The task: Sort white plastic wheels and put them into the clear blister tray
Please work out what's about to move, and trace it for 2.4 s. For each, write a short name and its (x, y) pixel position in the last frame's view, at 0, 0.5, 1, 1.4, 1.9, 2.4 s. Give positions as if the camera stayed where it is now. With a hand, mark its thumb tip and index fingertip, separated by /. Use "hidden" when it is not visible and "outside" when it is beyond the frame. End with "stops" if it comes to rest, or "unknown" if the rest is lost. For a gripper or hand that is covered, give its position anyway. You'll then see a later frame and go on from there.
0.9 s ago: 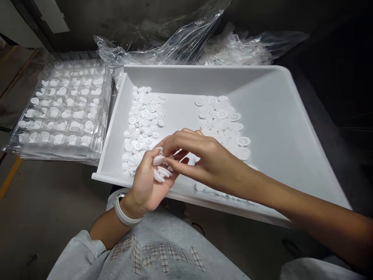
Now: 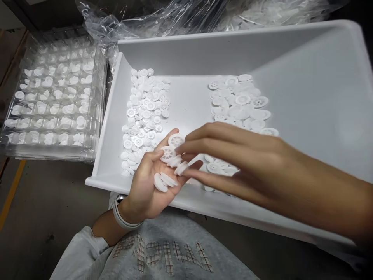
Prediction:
handful of white plastic wheels: (168, 163) (164, 162) (162, 161) (161, 160) stops
white plastic wheel: hidden (186, 164) (186, 137) (181, 141) (177, 140) (175, 140)
white plastic wheel: hidden hidden hidden hidden (187, 155) (174, 160)
left hand: (164, 146)/(177, 128) (162, 144)/(173, 127) (159, 145)/(168, 126) (157, 144)/(164, 125) (154, 143)/(159, 122) (148, 141)/(157, 124)
right hand: (187, 165)/(176, 155) (185, 169)/(183, 164) (206, 151)/(195, 149) (214, 151)/(190, 155) (214, 165)/(188, 166) (195, 171)/(179, 177)

